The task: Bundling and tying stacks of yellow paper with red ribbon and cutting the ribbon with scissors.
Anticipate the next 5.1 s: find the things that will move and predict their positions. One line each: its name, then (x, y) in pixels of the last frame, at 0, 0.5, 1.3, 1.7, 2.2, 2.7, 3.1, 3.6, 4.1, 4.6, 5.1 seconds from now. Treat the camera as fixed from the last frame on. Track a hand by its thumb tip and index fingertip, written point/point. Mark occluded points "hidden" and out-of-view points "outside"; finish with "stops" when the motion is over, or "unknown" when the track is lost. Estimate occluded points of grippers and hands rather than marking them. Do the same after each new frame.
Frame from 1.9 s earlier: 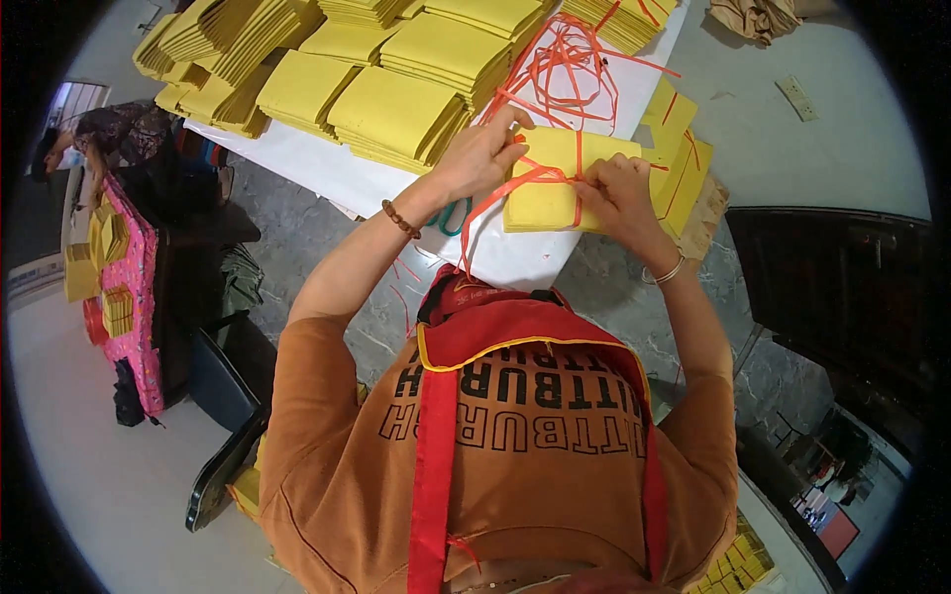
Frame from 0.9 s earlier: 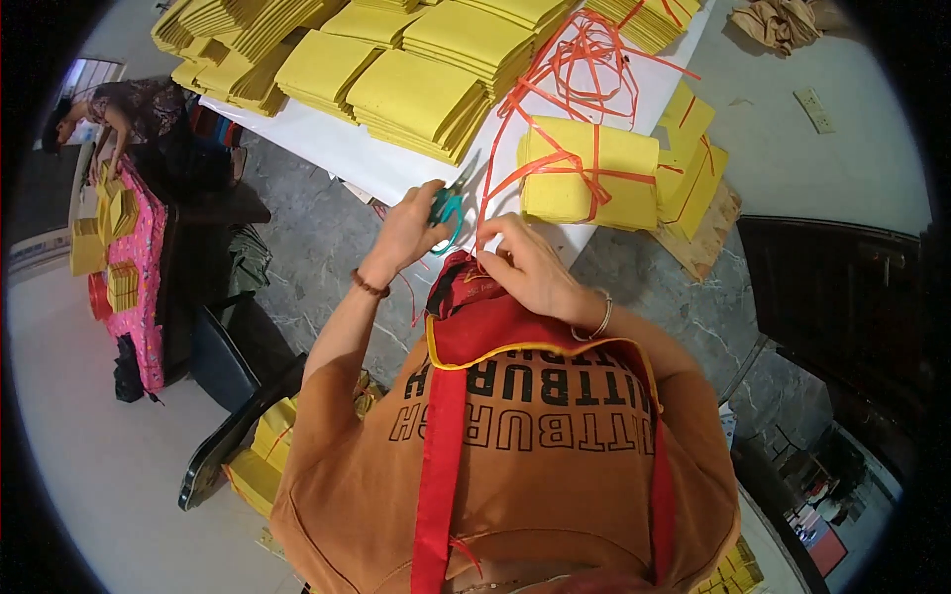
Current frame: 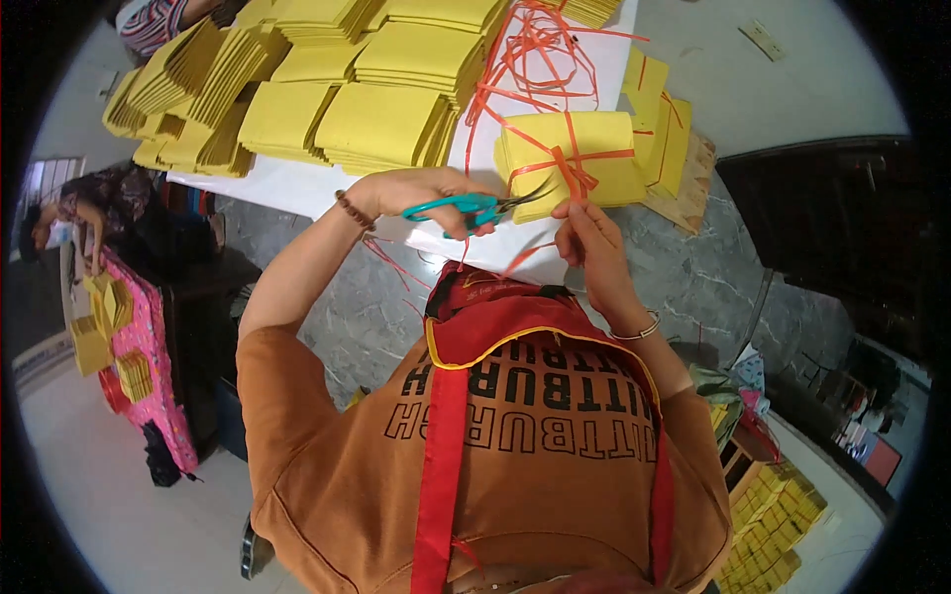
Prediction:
yellow paper bundle tied with red ribbon: (571, 162) (571, 162) (571, 162) (571, 162) (572, 166) (570, 167) (571, 136) stops
teal-handled scissors: (478, 208) (491, 191) (484, 179) (465, 184) stops
left hand: (461, 242)/(494, 227) (491, 221)/(497, 212) (483, 190)/(474, 174) (453, 172)/(456, 140) (482, 130)/(485, 125) (508, 157)/(493, 125) (507, 87)/(534, 102) (534, 108)/(501, 75) (518, 89)/(512, 73) (527, 110)/(493, 72) (574, 188)/(528, 143)
right hand: (577, 205)/(556, 214) (557, 219)/(542, 234) (479, 253)/(469, 268) (550, 147)/(527, 136) (643, 151)/(637, 140) (646, 158)/(626, 142) (650, 135)/(618, 141) (616, 112)/(621, 85) (630, 117)/(619, 103) stops

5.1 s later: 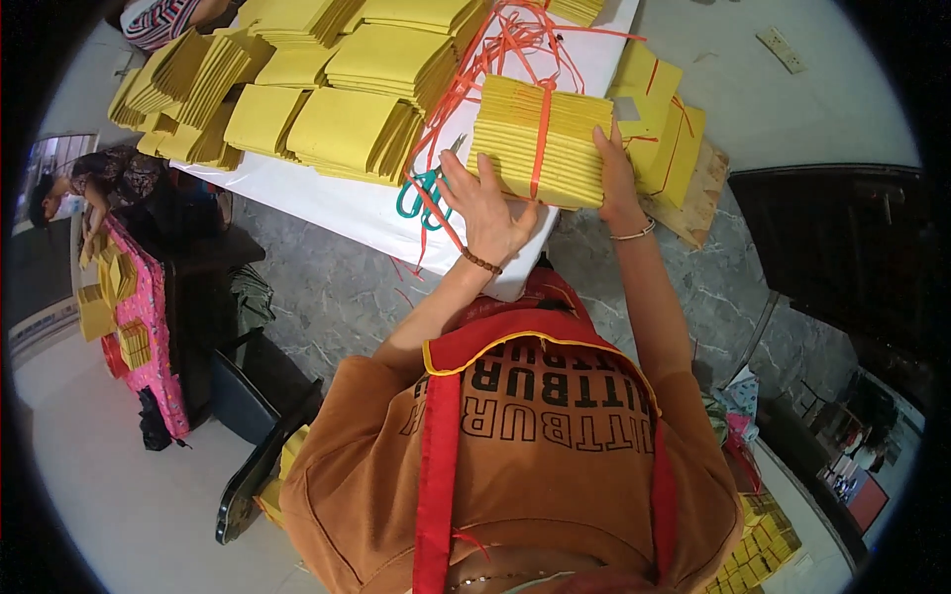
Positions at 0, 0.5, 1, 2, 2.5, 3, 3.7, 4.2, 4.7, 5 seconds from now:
yellow paper bundle tied with red ribbon: (541, 141) (542, 143) (546, 142) (664, 35) outside outside outside stops
left hand: (535, 199)/(480, 152) (501, 182)/(461, 141) (460, 137)/(486, 136) (515, 16)/(530, 5) (552, 158)/(541, 124) (553, 163)/(540, 128) (554, 144)/(538, 111) (344, 59)/(324, 56) (250, 92)/(242, 87) (301, 163)/(321, 176)
right hand: (597, 128)/(597, 108) (612, 124)/(582, 116) (614, 147)/(581, 134) (721, 105)/(669, 72) outside outside (630, 18)/(630, 11) (611, 151)/(611, 140) (528, 197)/(527, 185) (407, 142)/(424, 137)

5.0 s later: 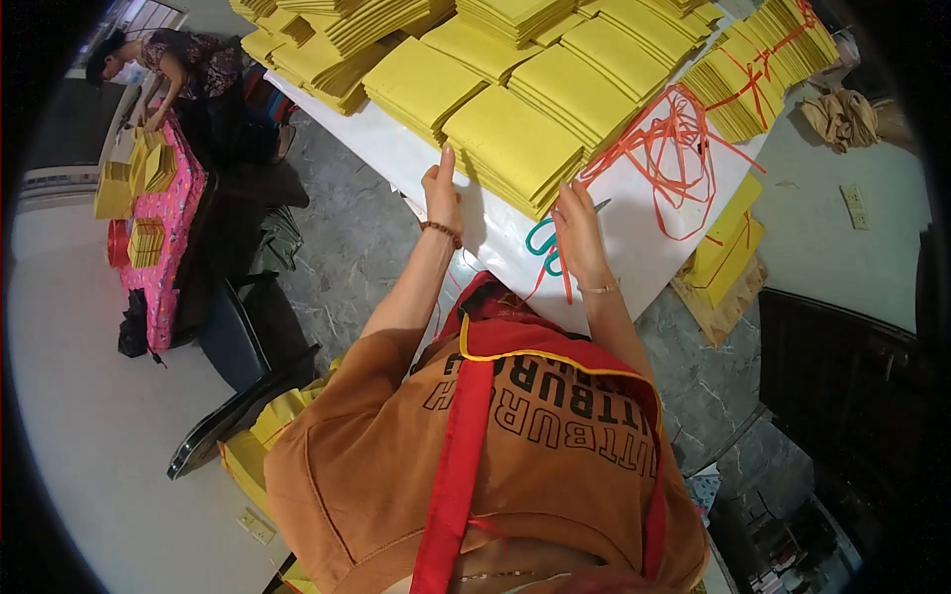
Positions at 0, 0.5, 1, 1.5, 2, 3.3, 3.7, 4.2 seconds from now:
stack of folded yellow paper: (513, 146) (515, 149) (533, 156) (588, 195) (549, 173) (621, 199) (619, 200) (640, 219)
left hand: (441, 148)/(442, 166) (473, 130)/(477, 137) (477, 161)/(435, 132) (548, 189)/(547, 165) (454, 141)/(493, 148) (601, 175)/(584, 153) (606, 175)/(575, 158) (587, 193)/(580, 166)
right hand: (565, 184)/(569, 181) (540, 185)/(561, 169) (565, 219)/(573, 181) (613, 231)/(624, 207) (595, 200)/(568, 195) (649, 237)/(616, 214) (646, 239)/(611, 216) (643, 266)/(647, 238)

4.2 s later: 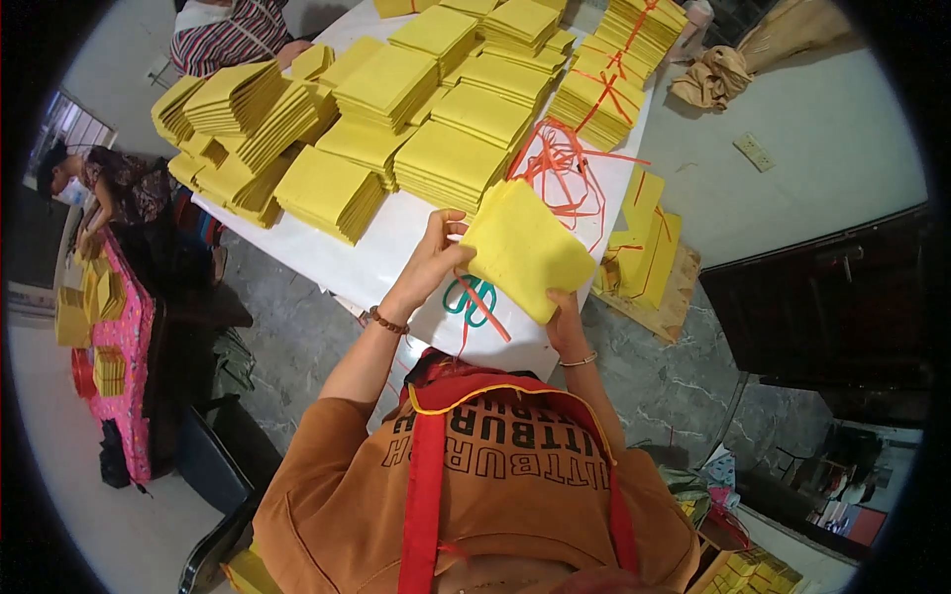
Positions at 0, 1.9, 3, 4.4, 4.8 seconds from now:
stack of folded yellow paper: (528, 248) (562, 278) (568, 257) (614, 294) (647, 331)
left hand: (473, 242)/(465, 222) (531, 237)/(528, 238) (546, 249)/(539, 224) (601, 284)/(588, 259) (623, 273)/(623, 273)
right hand: (552, 290)/(550, 264) (588, 295)/(587, 279) (592, 281)/(567, 269) (624, 329)/(607, 311) (660, 356)/(646, 344)

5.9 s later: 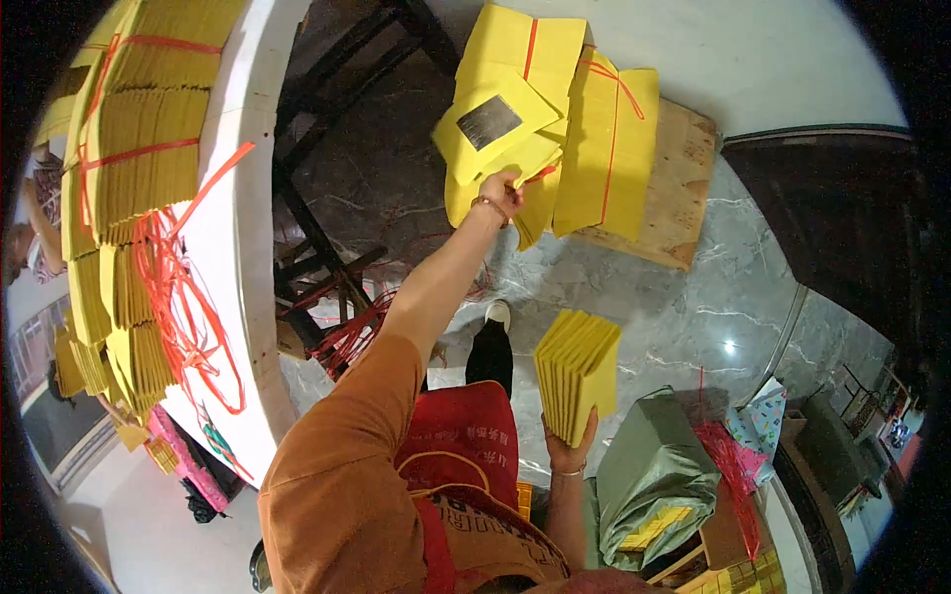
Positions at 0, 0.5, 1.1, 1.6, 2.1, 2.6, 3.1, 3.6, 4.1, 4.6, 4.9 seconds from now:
stack of folded yellow paper: (576, 374) (623, 351) (521, 379) (238, 392) (199, 451) (257, 396) (305, 369) (398, 165) (149, 525) stops
thin stack of folded yellow paper: (523, 160) (552, 237) (389, 398) (228, 411) hidden hidden hidden hidden hidden hidden hidden
stack of folded yellow paper: (135, 374) (135, 374) (135, 374) (135, 374) (135, 374) (135, 374) (135, 374) (135, 374) (135, 374) (135, 374) (152, 337)
left hand: (514, 173)/(515, 175) (517, 318)/(527, 270) (414, 491)/(404, 421) (265, 468)/(266, 444) (237, 461)/(201, 395) (206, 440)/(184, 373) (315, 450)/(281, 424) (309, 447)/(276, 429) (320, 444)/(290, 415) (164, 410)/(160, 403) (138, 361)/(160, 356)
right hand: (597, 409)/(576, 392) (616, 361)/(635, 352) (487, 440)/(529, 403) (280, 460)/(307, 403) (291, 432)/(282, 401) (289, 437)/(279, 391) (538, 248)/(531, 240) (526, 161)/(531, 161) (549, 199)/(540, 191) (438, 321)/(463, 286) (181, 397)/(181, 380)

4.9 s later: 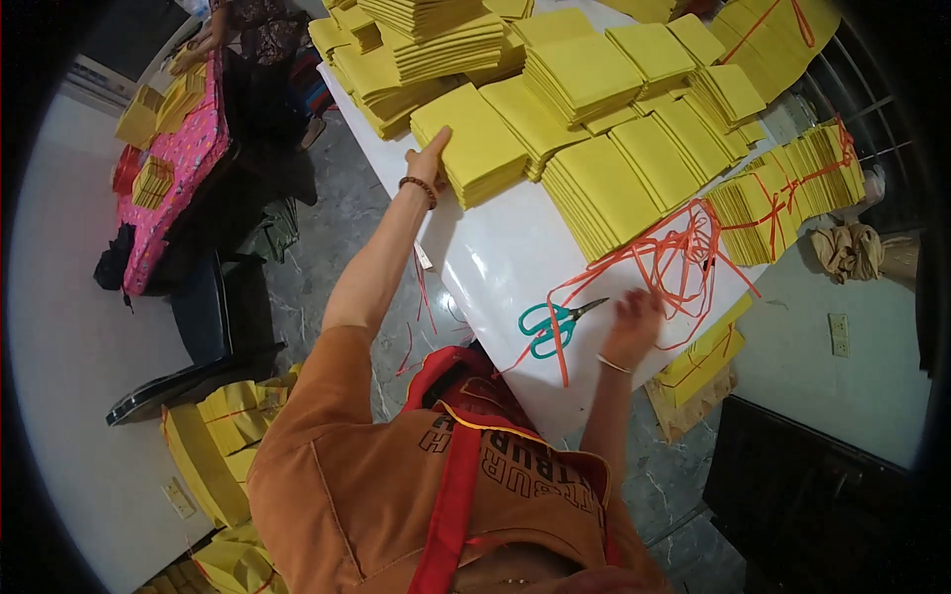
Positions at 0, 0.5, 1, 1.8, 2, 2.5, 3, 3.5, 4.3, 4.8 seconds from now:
teal-handled scissors: (557, 322) (557, 322) (557, 322) (518, 279) (503, 270) stops
stack of folded yellow paper: (470, 143) (466, 149) (605, 297) (669, 371) (633, 352) (591, 366) (589, 367) (627, 343) (599, 364) (586, 339)
left hand: (448, 134)/(419, 150) (451, 140)/(413, 151) (587, 319)/(576, 263) (528, 307)/(549, 304) (543, 323)/(582, 285) (512, 387)/(570, 298) (544, 364)/(583, 308) (592, 363)/(596, 274) (575, 370)/(604, 311) (579, 347)/(581, 342)
right hand: (650, 298)/(648, 287) (535, 273)/(536, 258) (606, 368)/(616, 320) (663, 419)/(666, 393) (635, 396)/(649, 370) (578, 395)/(658, 382) (577, 404)/(650, 380) (618, 383)/(618, 356) (578, 382)/(611, 357) (662, 385)/(650, 363)

